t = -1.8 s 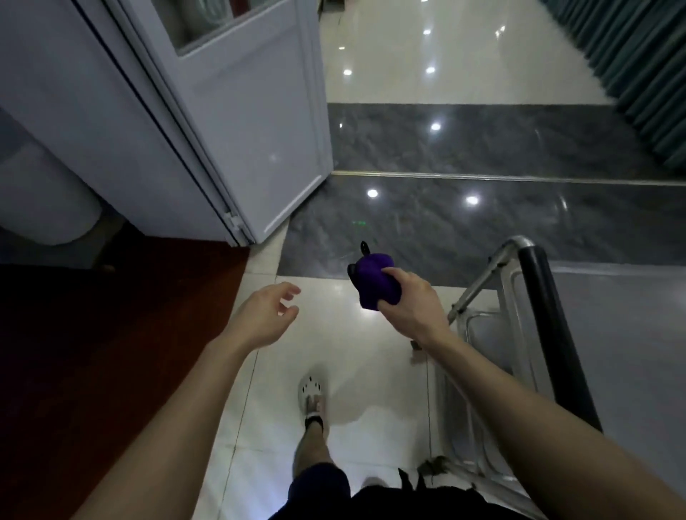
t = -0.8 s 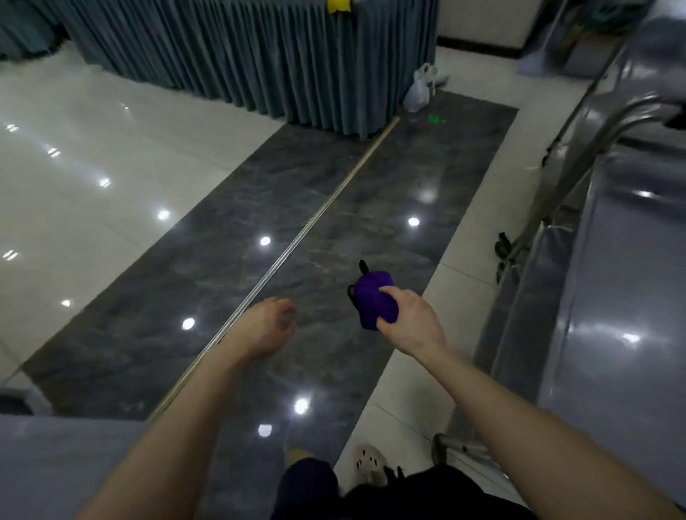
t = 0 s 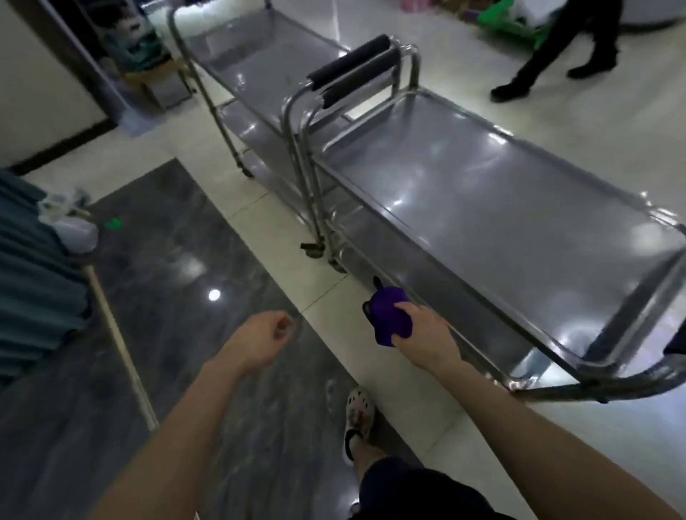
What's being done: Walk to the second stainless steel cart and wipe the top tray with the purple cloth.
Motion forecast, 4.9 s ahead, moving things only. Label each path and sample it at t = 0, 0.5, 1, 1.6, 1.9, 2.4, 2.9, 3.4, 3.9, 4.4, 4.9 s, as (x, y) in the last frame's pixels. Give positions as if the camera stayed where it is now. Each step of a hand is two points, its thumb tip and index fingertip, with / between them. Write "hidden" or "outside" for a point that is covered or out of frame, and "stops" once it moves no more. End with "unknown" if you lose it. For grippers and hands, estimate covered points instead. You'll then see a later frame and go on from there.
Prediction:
purple cloth: (387, 314) (372, 259) (332, 246) (346, 256) (374, 242) (374, 249) (376, 245) (395, 226) (368, 213) (420, 255) (383, 201)
left hand: (289, 334)/(291, 327) (353, 262)/(350, 271) (331, 242)/(333, 242) (342, 243)/(348, 238) (355, 234)/(363, 229) (330, 213)/(320, 201) (331, 187)/(330, 197) (334, 190)/(327, 199) stops
right hand: (390, 338)/(396, 306) (369, 272)/(387, 253) (313, 248)/(347, 243) (355, 270)/(361, 260) (363, 262)/(375, 250) (358, 238)/(380, 233) (360, 234)/(380, 227) (377, 214)/(400, 209) (349, 205)/(365, 194) (404, 240)/(426, 237) (363, 194)/(381, 186)

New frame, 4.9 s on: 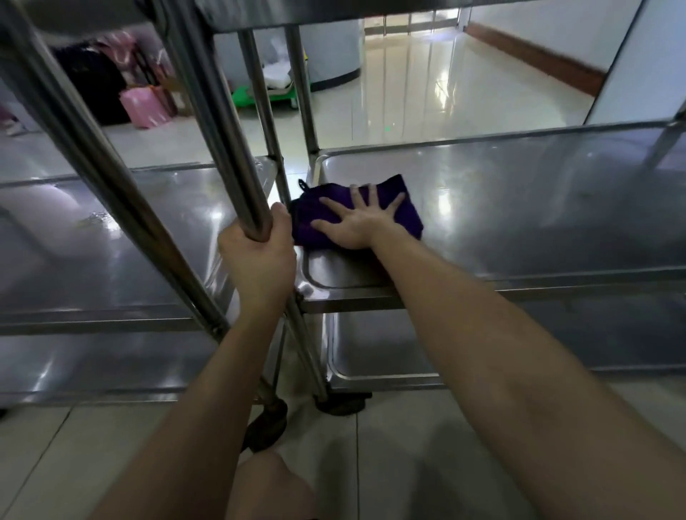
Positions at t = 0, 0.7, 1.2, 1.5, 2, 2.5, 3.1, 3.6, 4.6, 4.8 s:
purple cloth: (355, 214) (484, 221) (351, 233) (495, 212) (407, 217) (518, 243) (590, 240) (547, 199) (555, 177) (653, 161)
left hand: (280, 205)/(278, 240) (284, 210)/(275, 237) (280, 203)/(284, 236) (281, 208)/(279, 235) (283, 207)/(282, 240) (287, 198)/(291, 223) (495, 213)/(485, 217) (505, 228)/(493, 231) (496, 233)/(487, 229) (501, 233)/(495, 229)
right hand: (313, 224)/(326, 200) (439, 221)/(455, 200) (316, 244)/(316, 217) (459, 212)/(465, 192) (367, 222)/(381, 198) (477, 245)/(480, 219) (572, 248)/(547, 222) (524, 204)/(513, 185) (536, 183)/(520, 166) (619, 162)/(619, 149)

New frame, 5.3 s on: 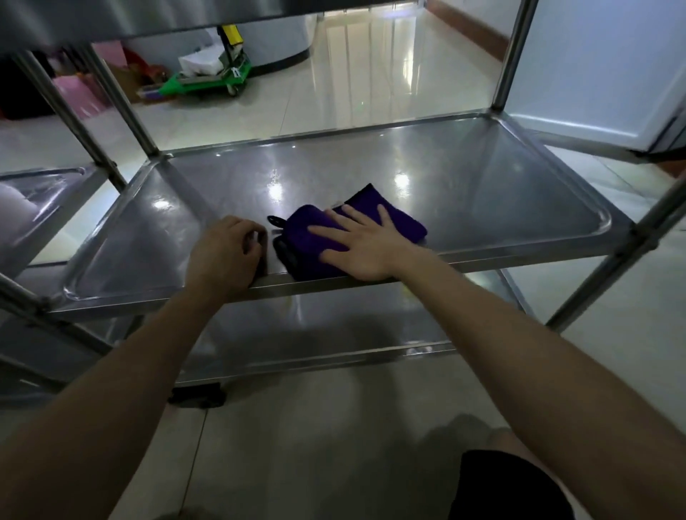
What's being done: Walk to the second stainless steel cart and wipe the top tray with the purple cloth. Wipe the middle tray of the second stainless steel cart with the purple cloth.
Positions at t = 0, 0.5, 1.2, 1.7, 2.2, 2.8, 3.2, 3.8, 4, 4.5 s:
purple cloth: (346, 234) (466, 224) (460, 162) (490, 221) (509, 169) (473, 238) (436, 243) (216, 381) (218, 385) (230, 354)
left hand: (254, 238)/(261, 233) (370, 216)/(366, 207) (380, 229)/(371, 219) (382, 225)/(372, 219) (388, 217)/(378, 210) (377, 195)/(373, 198) (314, 306)/(318, 309) (233, 344)/(237, 340) (221, 356)/(230, 347) (194, 339)/(199, 322)
right hand: (321, 250)/(314, 224) (422, 229)/(431, 201) (421, 166)/(433, 147) (468, 233)/(453, 210) (465, 170)/(475, 153) (437, 256)/(444, 225) (405, 257)/(410, 231) (228, 386)/(232, 355) (243, 398)/(247, 358) (268, 351)/(275, 339)

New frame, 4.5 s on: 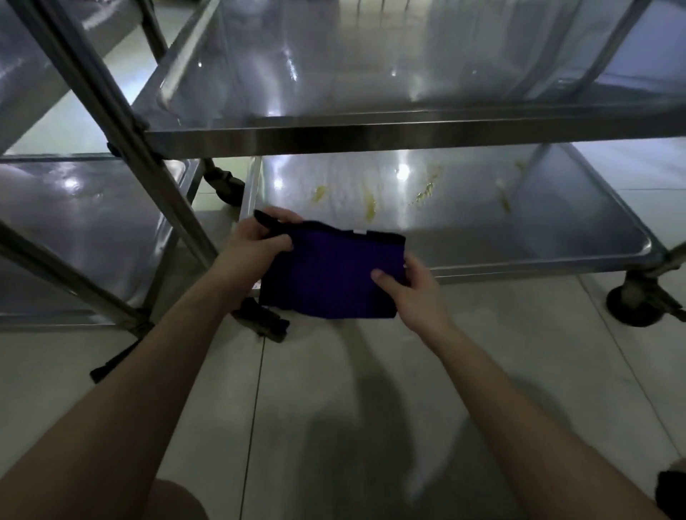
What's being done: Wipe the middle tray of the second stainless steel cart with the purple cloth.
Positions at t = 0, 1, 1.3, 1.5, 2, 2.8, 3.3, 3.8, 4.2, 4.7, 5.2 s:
purple cloth: (333, 270) (347, 274) (378, 267) (367, 240) (337, 261) (289, 261) (374, 230) (288, 259) (362, 254) (436, 261) (500, 265)
left hand: (293, 245)/(302, 223) (223, 215)/(215, 233) (225, 235)/(219, 254) (226, 237)/(221, 256) (226, 237)/(218, 256) (224, 238)/(220, 253) (225, 238)/(217, 257) (225, 244)/(220, 260) (218, 227)/(203, 245) (391, 310)/(378, 250) (364, 322)/(346, 268)
right hand: (376, 271)/(381, 257) (310, 287)/(323, 255) (345, 269)/(357, 244) (329, 239)/(348, 217) (306, 274)/(313, 244) (254, 277)/(259, 244) (339, 233)/(355, 210) (253, 274)/(258, 242) (334, 269)/(334, 240) (403, 270)/(411, 240) (472, 273)/(470, 243)

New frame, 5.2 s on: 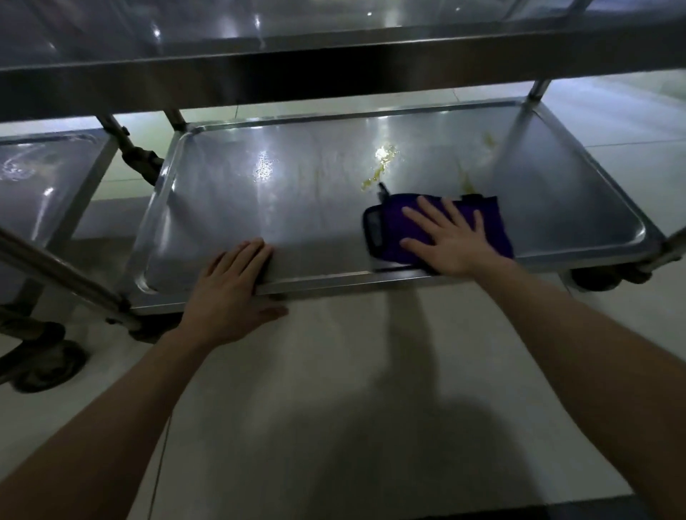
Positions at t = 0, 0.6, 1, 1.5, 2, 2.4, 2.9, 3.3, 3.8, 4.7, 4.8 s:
purple cloth: (437, 229) (326, 220) (412, 232) (362, 201) (401, 238) (429, 234) (558, 203) (436, 202) (553, 210) (530, 186) (490, 188)
left hand: (285, 304)/(265, 245) (278, 274)/(263, 241) (279, 276)/(268, 244) (278, 274)/(266, 242) (278, 277)/(267, 244) (402, 240)/(375, 211) (408, 251)/(379, 220) stops
right hand: (404, 240)/(408, 208) (290, 234)/(296, 203) (389, 245)/(382, 213) (319, 211)/(337, 180) (383, 257)/(369, 227) (405, 251)/(392, 220) (521, 205)/(528, 180) (408, 210)/(409, 183) (519, 210)/(523, 185) (495, 186)/(505, 164) (459, 194)/(464, 169)

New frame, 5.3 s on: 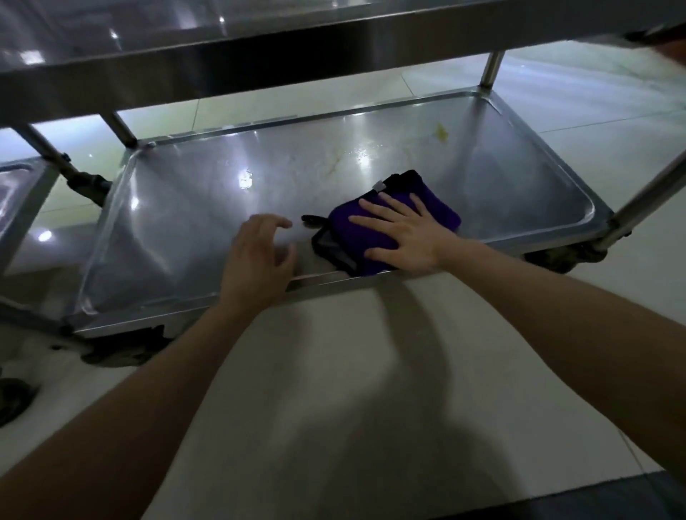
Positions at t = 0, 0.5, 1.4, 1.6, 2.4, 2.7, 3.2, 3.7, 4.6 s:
purple cloth: (386, 224) (330, 195) (267, 244) (256, 238) (195, 274) (304, 257) (491, 201) (269, 223) (353, 247)
left hand: (290, 247)/(287, 226) (207, 264)/(194, 252) (69, 304)/(60, 324) (35, 295)/outside (42, 291)/(32, 293) (178, 311)/(142, 286) (270, 282)/(258, 267) (264, 284)/(251, 270) (253, 293)/(243, 273)
right hand: (366, 248)/(353, 214) (294, 211)/(301, 181) (236, 270)/(234, 235) (220, 262)/(222, 224) (188, 312)/(164, 279) (298, 292)/(274, 259) (466, 206)/(464, 187) (250, 241)/(244, 222) (360, 279)/(330, 258)

